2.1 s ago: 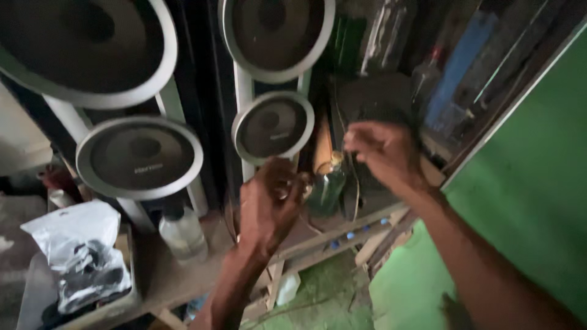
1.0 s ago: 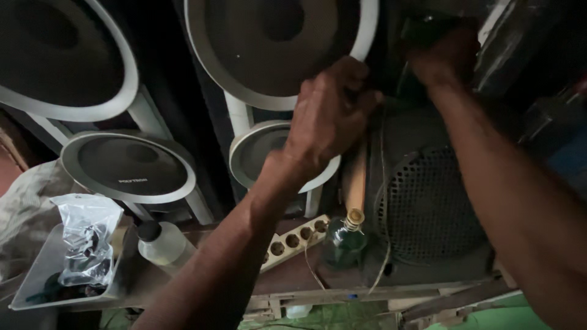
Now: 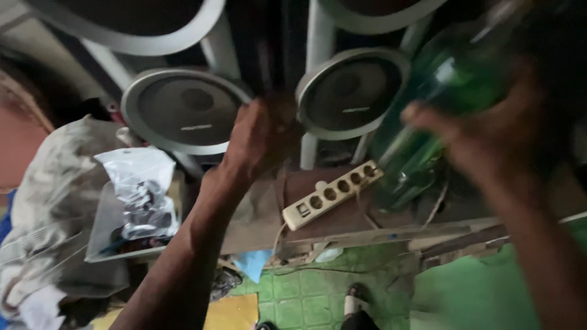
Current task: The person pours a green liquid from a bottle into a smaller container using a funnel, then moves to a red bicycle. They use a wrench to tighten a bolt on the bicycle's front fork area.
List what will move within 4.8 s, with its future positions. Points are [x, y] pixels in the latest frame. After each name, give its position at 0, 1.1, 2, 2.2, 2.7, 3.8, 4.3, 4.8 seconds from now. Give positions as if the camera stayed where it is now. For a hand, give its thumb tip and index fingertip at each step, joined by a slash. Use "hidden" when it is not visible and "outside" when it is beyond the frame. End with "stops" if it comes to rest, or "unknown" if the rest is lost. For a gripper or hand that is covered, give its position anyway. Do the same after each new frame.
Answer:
glass bottle of blue-green liquid: [436, 115] [234, 187] [240, 200] stops
blue plastic funnel: hidden hidden hidden hidden outside [281, 110] [188, 181] [191, 179]
brown bottle stopper: [504, 13] [231, 159] [228, 175] [228, 175] [228, 175] [228, 175] [228, 175] [219, 170]
left hand: [297, 126]/[293, 116] [188, 177]/[186, 163] [416, 81]/[404, 45] [500, 17]/outside [557, 3]/outside [281, 118]/[318, 136] [202, 185]/[157, 190] [200, 186]/[158, 196]
right hand: [415, 115]/[470, 65] [227, 208]/[246, 168] unknown

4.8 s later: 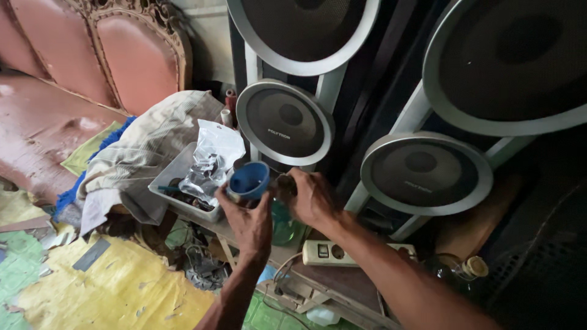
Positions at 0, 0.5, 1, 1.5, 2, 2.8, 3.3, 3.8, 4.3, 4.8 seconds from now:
glass bottle of yellow-green liquid: [449, 275] [449, 275] [449, 275] [449, 275] [449, 275] [449, 275] [449, 275] [449, 275] [475, 329] [487, 321]
blue plastic funnel: [249, 181] [249, 183] [249, 181] [246, 182] [269, 168] [280, 184] stops
brown bottle stopper: [285, 185] [280, 183] [281, 182] [281, 174] [312, 175] [320, 197] [334, 211] hidden hidden hidden
tan bottle cap: [476, 267] [476, 267] [476, 267] [476, 267] [476, 267] [476, 267] [476, 267] [476, 267] [502, 306] hidden
left hand: [268, 189]/[233, 180] [268, 178]/[235, 182] [268, 180]/[238, 182] [268, 178]/[235, 182] [291, 174]/[254, 165] [299, 195]/[270, 172] [338, 219]/[315, 207] [392, 241]/[398, 245] [509, 328]/[495, 300] [509, 297]/[492, 287]
right hand: [280, 189]/[286, 180] [280, 188]/[287, 185] [281, 187]/[286, 184] [277, 179]/[284, 174] [308, 173]/[310, 171] [317, 198]/[324, 193] [332, 213]/[339, 206] [409, 291]/[428, 285] [418, 312]/[476, 325] [432, 309]/[489, 297]

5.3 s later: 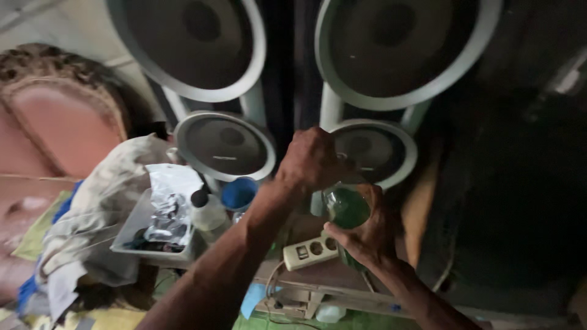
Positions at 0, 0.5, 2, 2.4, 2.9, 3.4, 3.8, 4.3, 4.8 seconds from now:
glass bottle of yellow-green liquid: [349, 214] [293, 207] [293, 215] [301, 214] [307, 212] [314, 210] stops
blue plastic funnel: [239, 193] [239, 193] [244, 178] [249, 180] stops
left hand: [351, 165]/[335, 156] [275, 148]/[269, 142] [216, 175]/[216, 176] [222, 176]/[218, 183] [221, 178]/[215, 180] [227, 177]/[221, 178] stops
right hand: [330, 226]/[358, 185] [279, 216]/[294, 170] [276, 226]/[283, 189] [282, 225]/[289, 188] [285, 226]/[293, 177] [290, 225]/[299, 167] stops

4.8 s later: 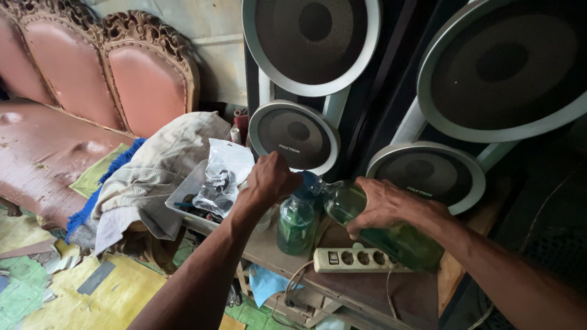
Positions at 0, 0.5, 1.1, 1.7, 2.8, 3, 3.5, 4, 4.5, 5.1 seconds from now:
glass bottle of yellow-green liquid: [382, 225] [381, 226] [379, 226] [367, 231] [419, 256] [456, 287] outside outside outside outside
blue plastic funnel: [307, 183] [307, 184] [306, 185] [304, 184] [310, 204] stops
tan bottle cap: hidden hidden hidden hidden [402, 175] [451, 196] [549, 244] [564, 241] outside outside
left hand: [295, 176]/[287, 177] [296, 177]/[287, 179] [292, 175]/[285, 179] [292, 175]/[281, 176] [409, 175]/[407, 170] [455, 196]/[452, 184] [565, 244]/[557, 232] [550, 227]/[550, 212] outside [585, 236]/[579, 233]
right hand: [354, 236]/[362, 182] [354, 236]/[362, 184] [353, 236]/[361, 183] [342, 236]/[359, 185] [397, 263]/[407, 214] [430, 288]/[446, 238] outside/[495, 281] outside/[538, 280] outside outside

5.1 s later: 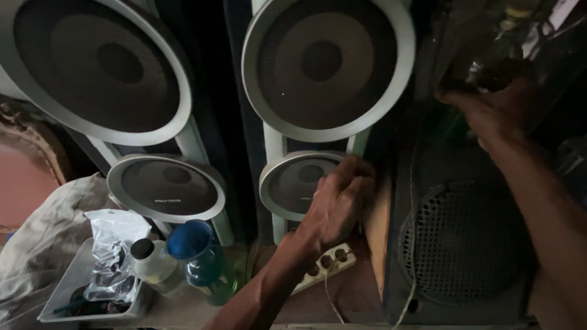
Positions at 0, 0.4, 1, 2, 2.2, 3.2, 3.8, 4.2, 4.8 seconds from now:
glass bottle of yellow-green liquid: [482, 82] [459, 86] [448, 96] hidden hidden hidden hidden hidden hidden
blue plastic funnel: [191, 240] [191, 240] [191, 240] [191, 240] [191, 240] [187, 227] [195, 226] [208, 231] [262, 208]
left hand: [366, 179]/[374, 174] [348, 178]/[357, 174] [335, 177]/[345, 173] [202, 194]/[216, 192] [140, 202]/[150, 198] [163, 241]/[166, 236] [181, 241]/[182, 241] [180, 236]/[176, 226] [230, 220]/[220, 209]
right hand: [440, 95]/[480, 81] [442, 77]/[468, 79] [437, 104]/[463, 82] [277, 175]/[285, 173] [204, 252]/[196, 234] [198, 242]/[201, 233] [208, 239]/[213, 230] [224, 239]/[231, 234] [295, 218]/[290, 223]

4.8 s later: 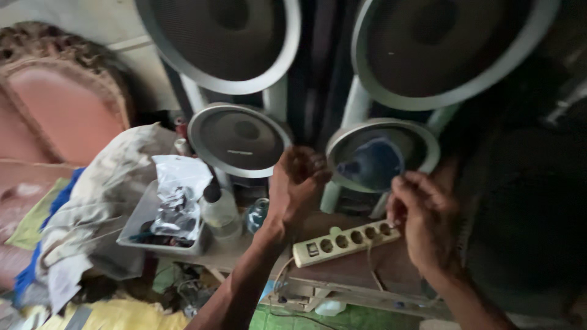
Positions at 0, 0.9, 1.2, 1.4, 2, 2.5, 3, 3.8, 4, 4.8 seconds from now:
blue plastic funnel: [374, 164] outside outside outside hidden hidden hidden hidden hidden hidden
brown bottle stopper: hidden [438, 159] [393, 142] [359, 146] [292, 167] [251, 179] [246, 185] [249, 186] [251, 187] [261, 185]
left hand: [325, 171]/[315, 159] [447, 168]/[432, 147] [406, 152]/[389, 140] [368, 150]/[352, 141] [291, 168]/[286, 160] [248, 181]/[245, 177] [250, 192]/[242, 178] [257, 198]/[241, 183] [256, 201]/[248, 190] [260, 204]/[249, 190]
right hand: [399, 181]/[390, 186] outside outside outside [305, 165]/[305, 151] [264, 180]/[260, 171] [246, 184]/[252, 182] [242, 185]/[251, 183] [244, 186]/[253, 184] [269, 182]/[258, 177]

